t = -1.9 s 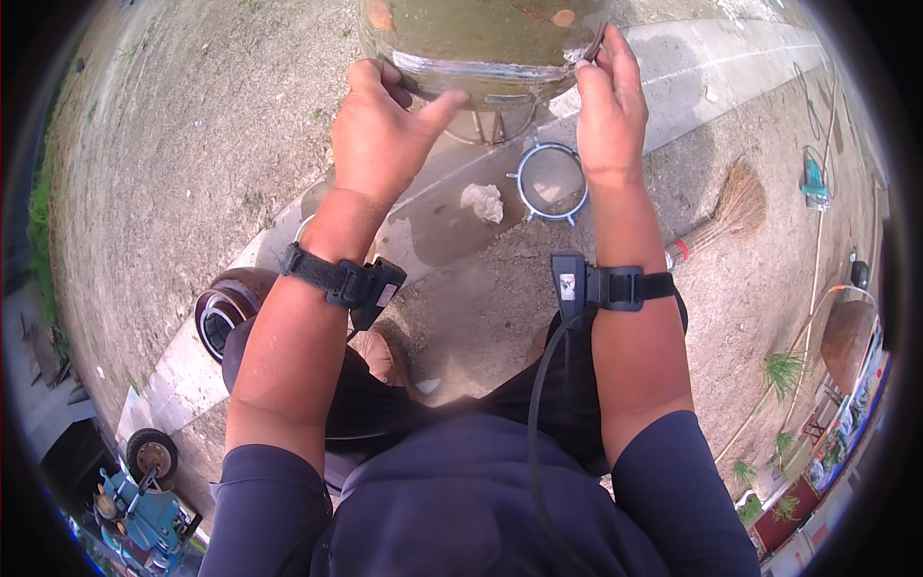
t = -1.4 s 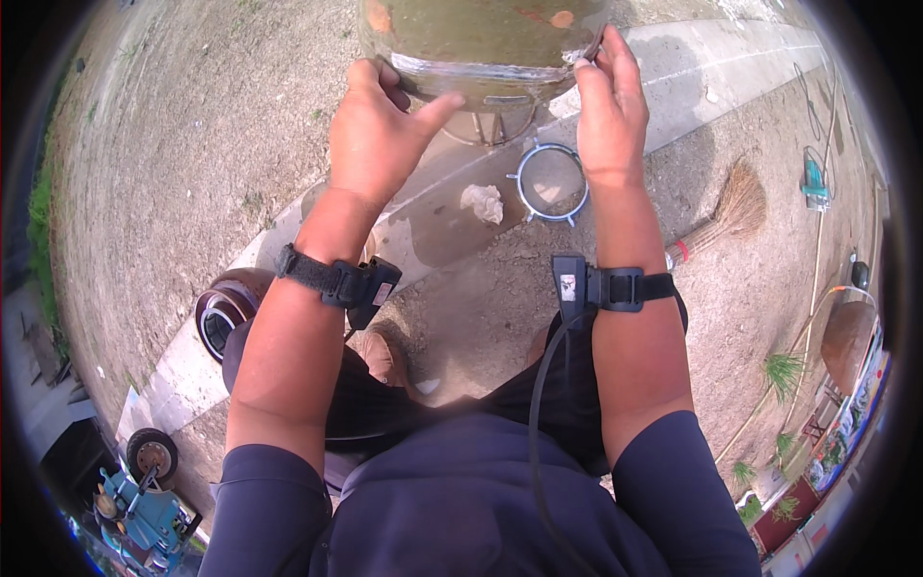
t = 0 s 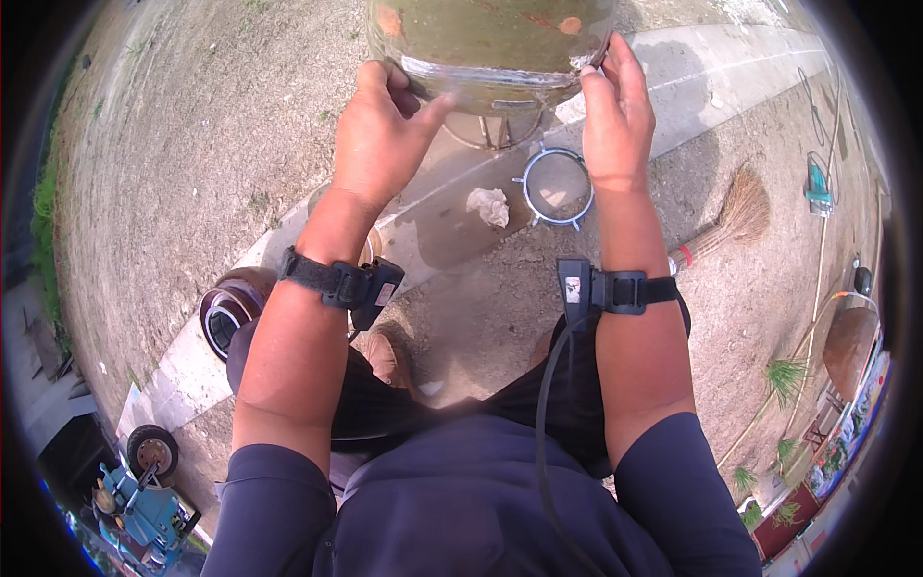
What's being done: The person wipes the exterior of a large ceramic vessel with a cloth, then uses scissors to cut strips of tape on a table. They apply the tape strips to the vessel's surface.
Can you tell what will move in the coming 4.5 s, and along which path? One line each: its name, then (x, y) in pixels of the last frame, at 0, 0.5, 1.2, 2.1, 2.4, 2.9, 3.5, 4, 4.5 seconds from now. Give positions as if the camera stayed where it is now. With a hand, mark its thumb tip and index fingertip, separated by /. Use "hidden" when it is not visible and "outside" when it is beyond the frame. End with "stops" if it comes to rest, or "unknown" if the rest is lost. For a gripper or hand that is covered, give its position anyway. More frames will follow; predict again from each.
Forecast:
left hand: (448, 104)/(402, 91) (436, 98)/(404, 91) (469, 105)/(399, 90) (426, 94)/(401, 93) (424, 96)/(403, 93) (437, 100)/(400, 95) (420, 102)/(408, 99) (434, 100)/(422, 105) (435, 98)/(421, 108)

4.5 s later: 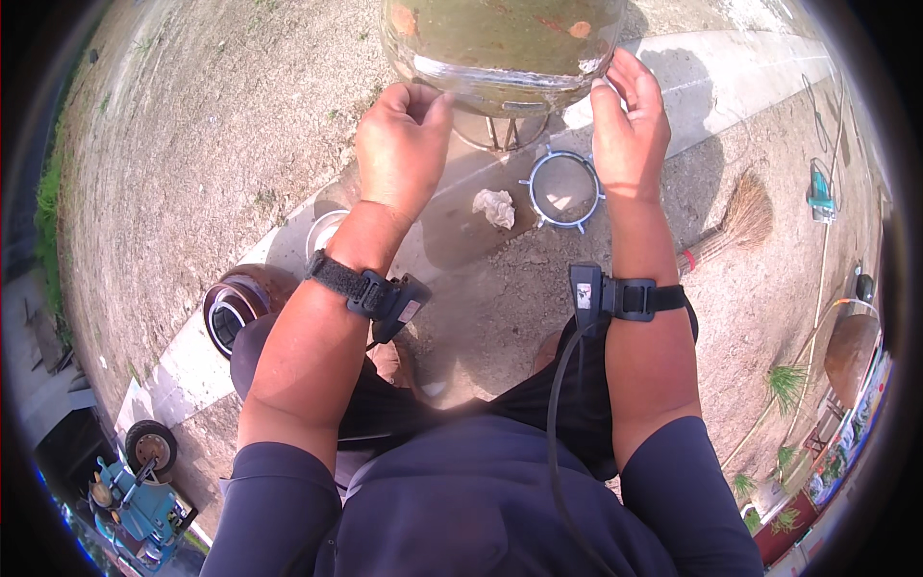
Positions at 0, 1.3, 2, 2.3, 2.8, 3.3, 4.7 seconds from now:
left hand: (444, 98)/(430, 108) (451, 123)/(440, 125) (435, 106)/(427, 113) (438, 108)/(430, 111) (446, 104)/(434, 112) unknown
right hand: (592, 81)/(614, 54) (593, 78)/(612, 52) (486, 128)/(500, 123) (473, 123)/(489, 120) (471, 110)/(486, 116) stops

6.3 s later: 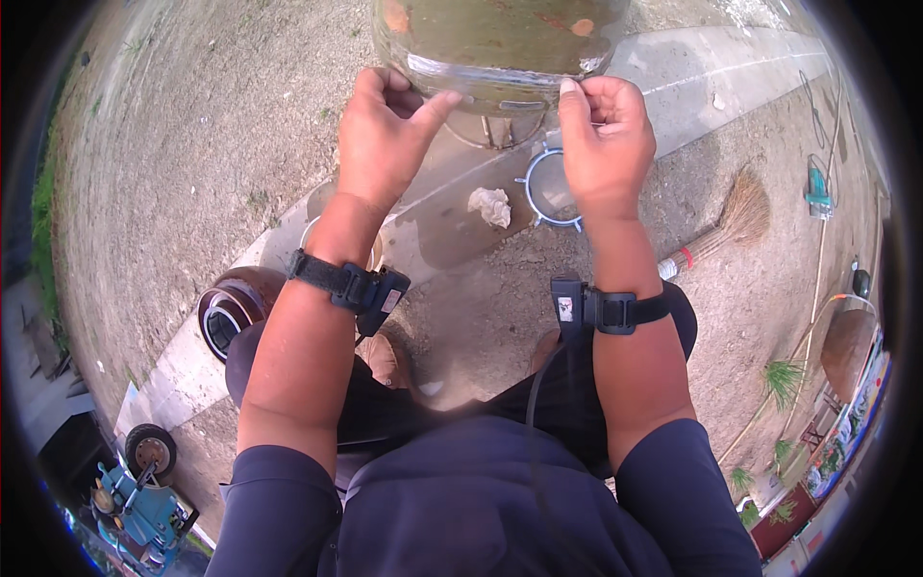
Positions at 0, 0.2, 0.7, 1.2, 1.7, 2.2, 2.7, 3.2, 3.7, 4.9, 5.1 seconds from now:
left hand: (455, 101)/(406, 96) (463, 103)/(407, 94) (469, 100)/(376, 55) (472, 120)/(371, 49) (475, 120)/(370, 42) (468, 121)/(375, 45) (454, 110)/(377, 34) (448, 109)/(383, 36) (471, 116)/(377, 42) (479, 123)/(383, 44) (479, 118)/(378, 45)
right hand: (575, 84)/(589, 89) (570, 80)/(594, 83) (622, 51)/(660, 36) unknown

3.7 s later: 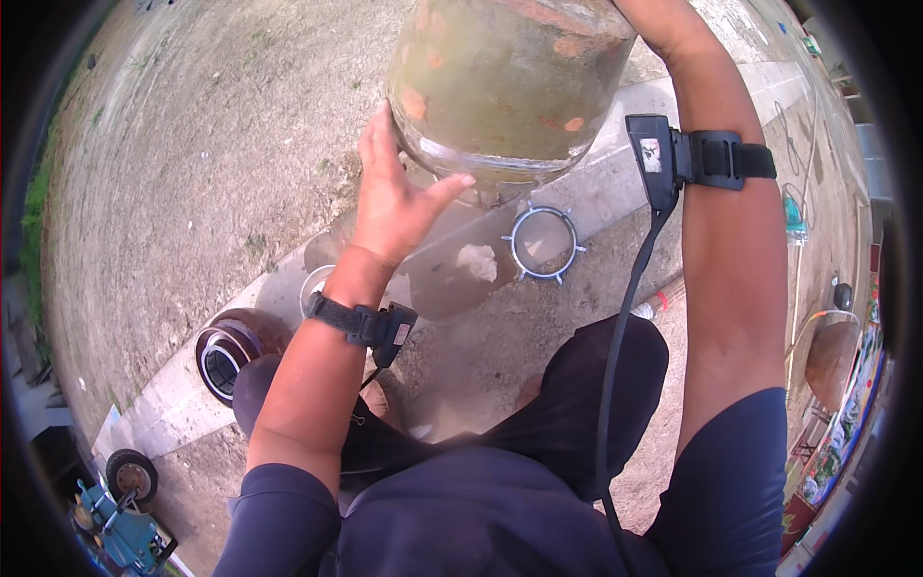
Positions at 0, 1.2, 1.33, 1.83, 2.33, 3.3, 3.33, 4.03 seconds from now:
left hand: (465, 183)/(382, 107) (472, 190)/(387, 109) (471, 185)/(383, 110) (474, 187)/(384, 110) (473, 186)/(383, 109) (476, 186)/(375, 101) (478, 187)/(375, 102) (463, 208)/(380, 113)

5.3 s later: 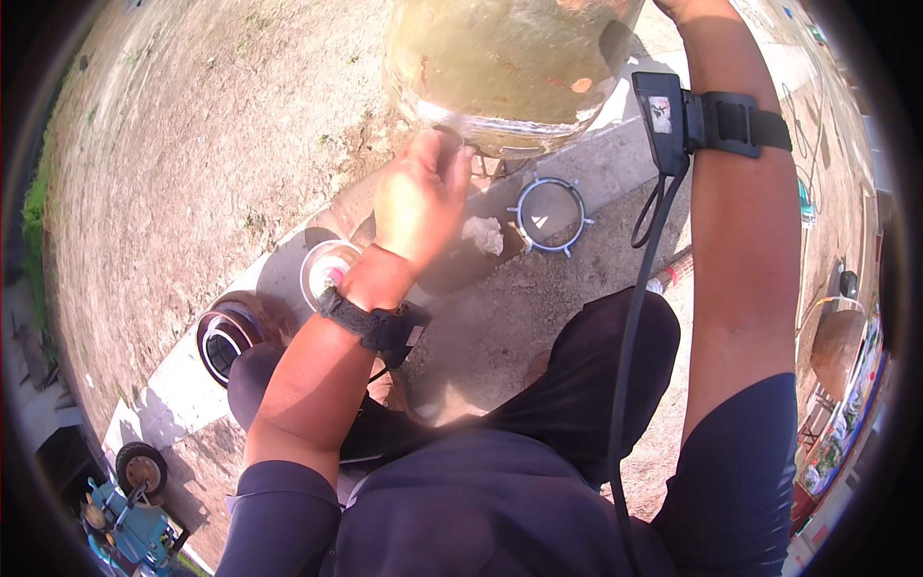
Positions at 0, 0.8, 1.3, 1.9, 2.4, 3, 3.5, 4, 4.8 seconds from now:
small white tape strip: hidden (393, 126) (412, 131) (437, 140) (493, 177) (503, 173) (514, 170) (504, 177) (479, 186)
left hand: (466, 155)/(443, 154) (389, 139)/(400, 130) (399, 141)/(417, 134) (425, 147)/(447, 147) (472, 176)/(485, 184) (478, 180)/(502, 186) (463, 180)/(501, 162) (462, 168)/(483, 179) (459, 179)/(464, 178)
right hand: outside outside outside outside (509, 176)/(492, 167) (538, 164)/(511, 175) (560, 160)/(536, 173) (543, 170)/(519, 165) (503, 201)/(486, 188)

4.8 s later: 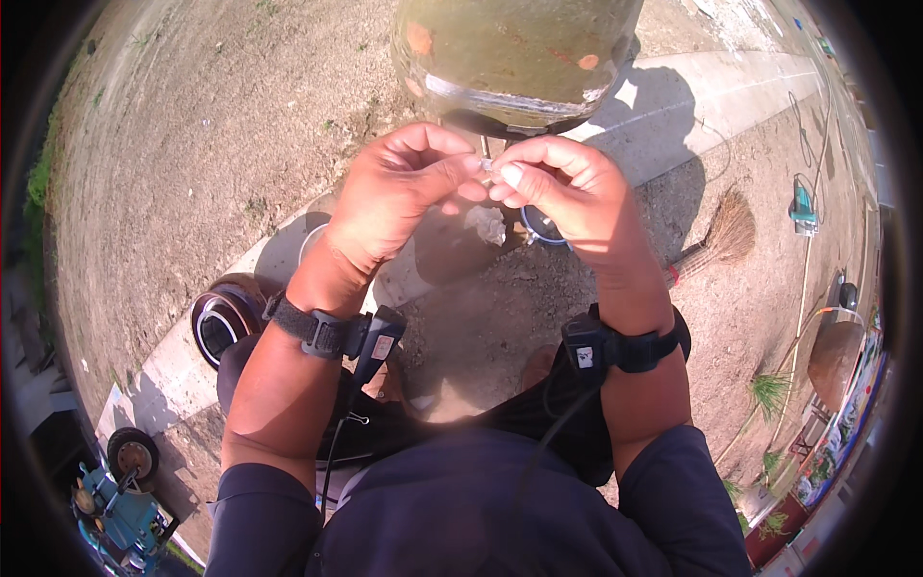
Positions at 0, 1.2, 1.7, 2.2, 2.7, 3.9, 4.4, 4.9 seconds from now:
small white tape strip: (487, 166) (476, 124) (476, 117) (474, 117) (470, 124) (483, 183) (482, 180) hidden
left hand: (467, 158)/(472, 158) (462, 125)/(448, 127) (463, 118)/(448, 120) (460, 115)/(444, 120) (456, 121)/(440, 124) (475, 185)/(474, 189) (468, 171)/(469, 172) (477, 175)/(476, 166)
right hand: (511, 182)/(494, 169) (494, 133)/(500, 134) (495, 126)/(501, 133) (489, 123)/(500, 129) (485, 132)/(498, 137) (488, 185)/(488, 183) (488, 187)/(496, 184) (533, 158)/(529, 158)

